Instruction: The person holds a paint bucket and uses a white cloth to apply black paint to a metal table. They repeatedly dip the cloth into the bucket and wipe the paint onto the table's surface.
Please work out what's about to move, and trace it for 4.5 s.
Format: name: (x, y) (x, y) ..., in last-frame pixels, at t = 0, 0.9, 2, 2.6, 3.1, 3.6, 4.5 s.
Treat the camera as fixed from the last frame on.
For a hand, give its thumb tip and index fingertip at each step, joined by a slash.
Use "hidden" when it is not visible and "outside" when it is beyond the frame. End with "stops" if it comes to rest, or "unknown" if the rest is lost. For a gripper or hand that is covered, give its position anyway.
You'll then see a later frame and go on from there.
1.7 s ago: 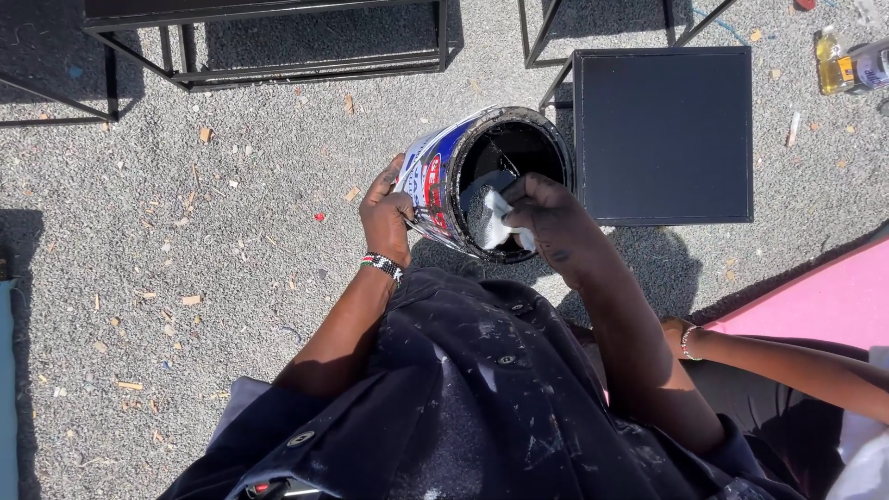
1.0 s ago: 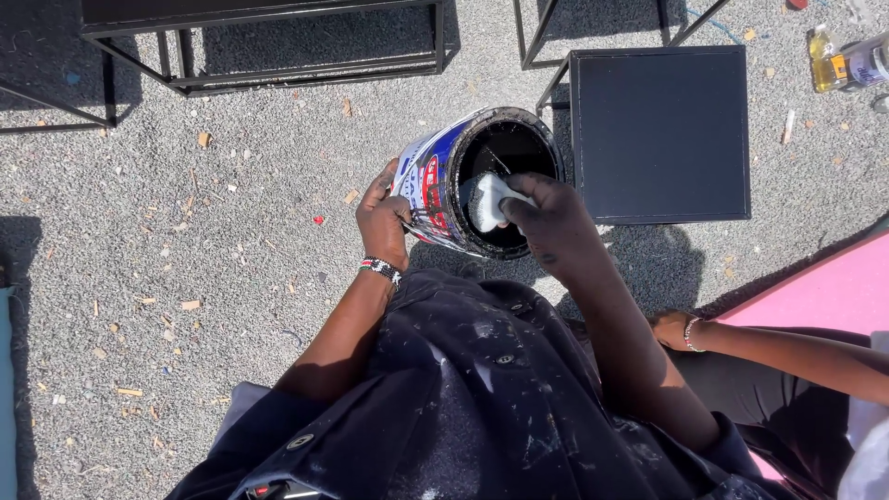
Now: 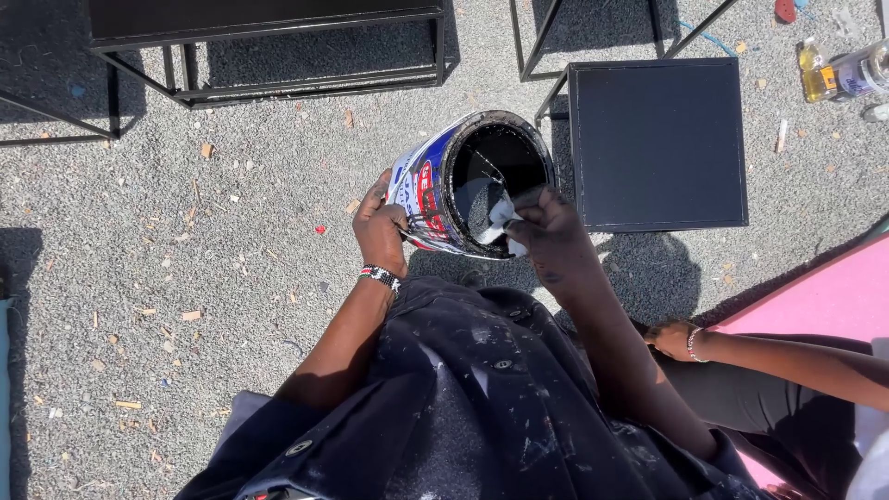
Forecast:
blue, white and red paint bucket: (471, 185) (465, 187) (473, 180) (439, 174) (407, 202) (419, 208) (442, 293)
white cloth pad stained black: (496, 218) (493, 243) (494, 225) (460, 220) (411, 236) (399, 254) (503, 185)
left hand: (401, 225)/(389, 173) (397, 226)/(384, 176) (397, 216)/(386, 166) (357, 195)/(359, 142) (325, 207)/(338, 153) (338, 209)/(352, 156) (382, 234)/(402, 214)
right hand: (503, 222)/(510, 205) (495, 241)/(484, 230) (511, 233)/(505, 213) (485, 212)/(474, 196) (397, 229)/(415, 223) (424, 253)/(416, 233) (511, 203)/(513, 197)

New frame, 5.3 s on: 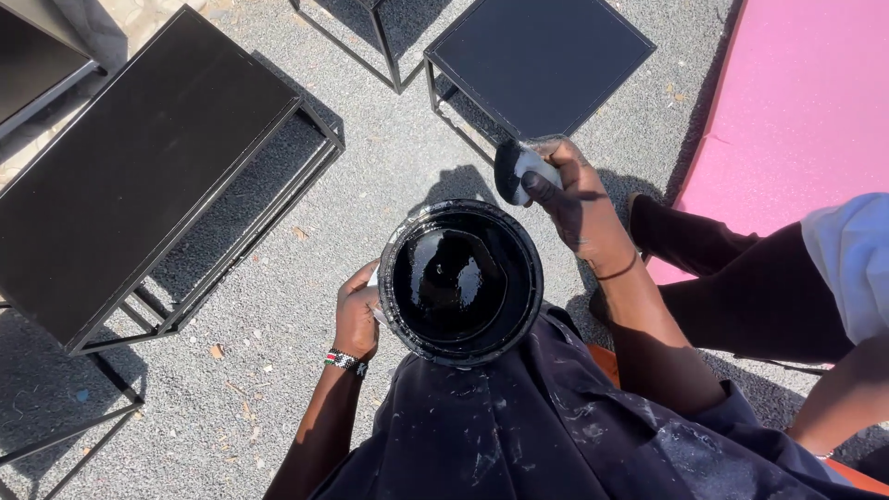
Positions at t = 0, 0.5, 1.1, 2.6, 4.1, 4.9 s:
blue, white and red paint bucket: (458, 283) (433, 290) (423, 287) (440, 240) (456, 239) (458, 237)
white cloth pad stained black: (522, 171) (516, 215) (511, 229) (459, 245) (476, 267) (485, 270)
left hand: (387, 295)/(390, 260) (360, 308)/(362, 268) (363, 304)/(366, 276) (370, 284)/(355, 225) (388, 282)/(376, 225) (390, 278)/(380, 223)
right hand: (518, 176)/(521, 162) (515, 223)/(516, 205) (515, 245)/(509, 230) (457, 242)/(460, 226) (485, 255)/(473, 247) (467, 232)/(469, 241)

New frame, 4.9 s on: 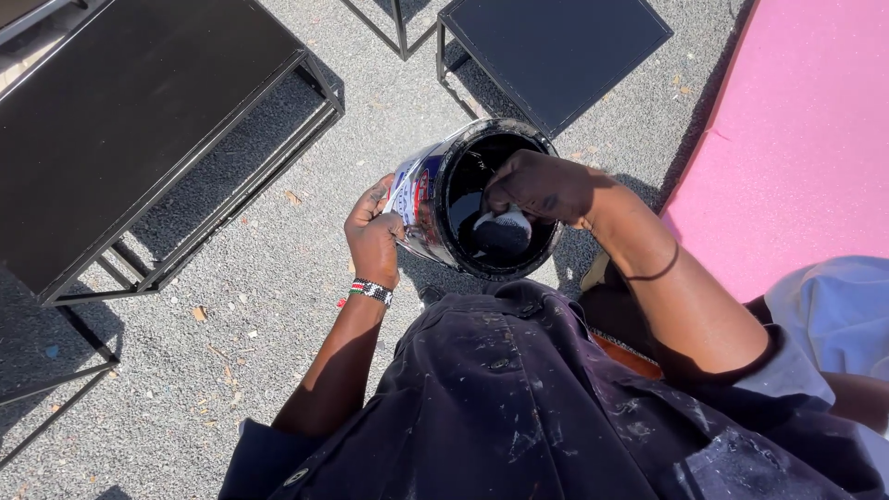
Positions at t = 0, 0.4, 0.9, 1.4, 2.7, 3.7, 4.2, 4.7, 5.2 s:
blue, white and red paint bucket: (472, 200) (471, 200) (472, 201) (479, 203) outside outside (766, 8) (709, 125) (646, 222)
white cloth pad stained black: (501, 232) (498, 235) (489, 240) (529, 248) outside outside outside (845, 155) (802, 256)
left hand: (400, 237)/(393, 180) (399, 237)/(390, 179) (399, 239)/(392, 183) (414, 242)/(404, 193) (639, 34)/(633, 17) outside outside (656, 109)/(655, 80) (578, 231)/(571, 193)
right hand: (487, 193)/(488, 201) (488, 209)/(495, 219) (487, 213)/(491, 225) (524, 204)/(510, 217) outside outside outside (840, 194)/(880, 164) (790, 287)/(827, 245)

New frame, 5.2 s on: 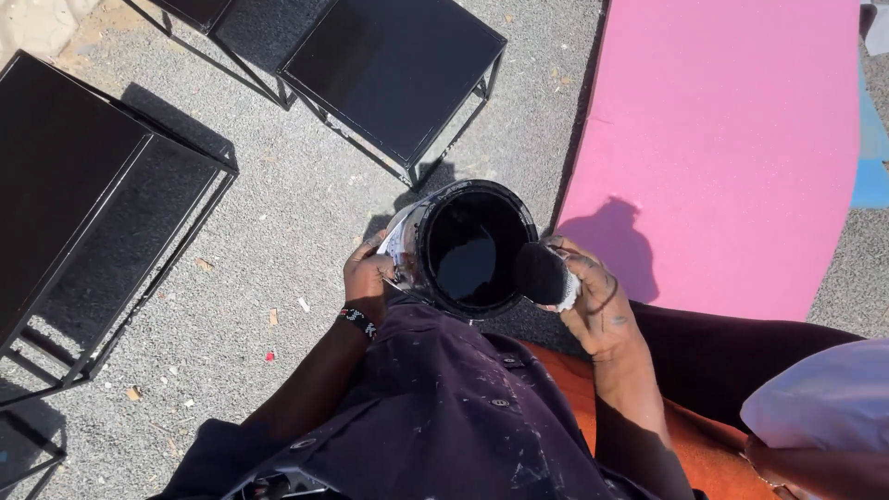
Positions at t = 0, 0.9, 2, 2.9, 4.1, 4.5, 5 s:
blue, white and red paint bucket: (461, 250) (270, 220) (263, 178) (381, 277) (527, 207) (546, 217) (516, 244)
white cloth pad stained black: (547, 276) (394, 265) (338, 240) (437, 206) (516, 221) (573, 245) (494, 254)
left hand: (388, 275)/(385, 237) (236, 278)/(251, 265) (196, 204)/(219, 174) (320, 236)/(333, 231) (457, 197)/(469, 172) (472, 231)/(478, 197) (431, 257)/(440, 221)
right hand: (543, 308)/(565, 262) (398, 251)/(401, 235) (328, 267)/(344, 231) (425, 217)/(441, 204) (515, 215)/(519, 211) (577, 239)/(579, 221) (491, 242)/(497, 237)

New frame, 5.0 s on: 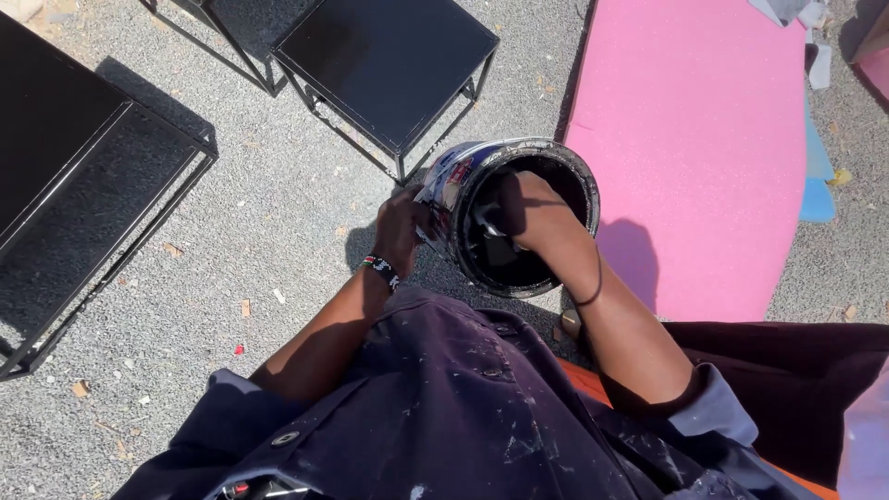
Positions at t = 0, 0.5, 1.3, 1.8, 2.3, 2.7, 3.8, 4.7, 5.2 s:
blue, white and red paint bucket: (508, 214) (471, 211) (471, 208) (468, 200) (462, 194) (462, 193) (436, 169) (440, 191) (387, 186)
white cloth pad stained black: (489, 218) (474, 229) (503, 233) (479, 253) (509, 235) (520, 235) (530, 251) (526, 256) (387, 213)
left hand: (425, 222)/(434, 190) (389, 220)/(399, 190) (400, 225)/(405, 197) (399, 223)/(402, 193) (393, 223)/(396, 190) (393, 223)/(395, 193) (371, 219)/(371, 209) (373, 239)/(372, 216) (319, 221)/(328, 191)
right hand: (488, 205)/(492, 203) (490, 220)/(481, 207) (515, 219)/(516, 212) (504, 241)/(491, 235) (523, 228)/(518, 215) (535, 237)/(532, 214) (539, 243)/(546, 252) (531, 238)/(517, 228) (375, 217)/(387, 200)

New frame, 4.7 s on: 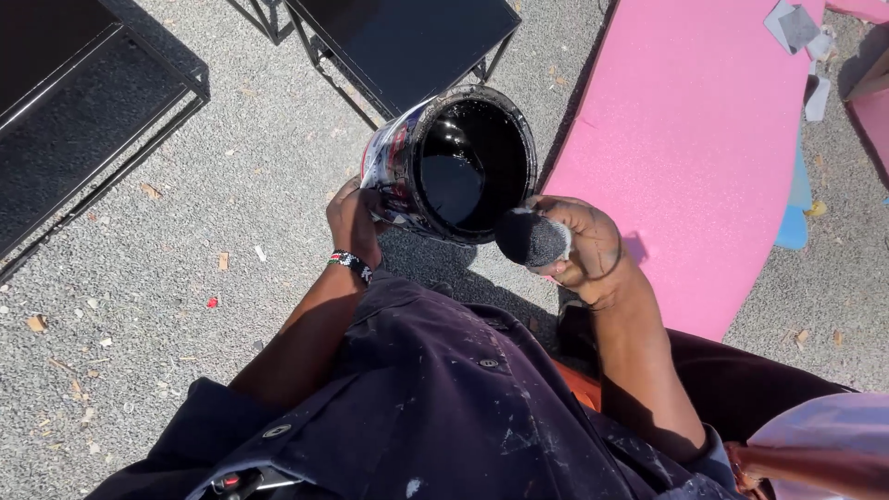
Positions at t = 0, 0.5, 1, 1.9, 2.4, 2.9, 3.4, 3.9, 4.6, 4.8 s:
blue, white and red paint bucket: (450, 165) (397, 153) (302, 107) (307, 129) (332, 142) (336, 81) (307, 72) (293, 128) (345, 173) (342, 170)
white cloth pad stained black: (533, 239) (400, 177) (265, 104) (264, 123) (332, 173) (355, 119) (278, 74) (267, 118) (320, 164) (329, 137)
left hand: (377, 205)/(378, 182) (323, 179)/(335, 150) (218, 126)/(233, 93) (223, 138)/(245, 107) (251, 137)/(274, 115) (262, 73)/(285, 59) (256, 18)/(281, 21) (255, 93)/(263, 102) (311, 153)/(319, 159) (309, 156)/(314, 159)
right hand: (541, 221)/(528, 210) (389, 179)/(402, 164) (277, 110)/(287, 105) (271, 111)/(272, 99) (315, 137)/(326, 140) (351, 94)/(365, 99) (294, 55)/(294, 67) (285, 108)/(282, 109) (307, 168)/(318, 165) (332, 134)/(338, 138)

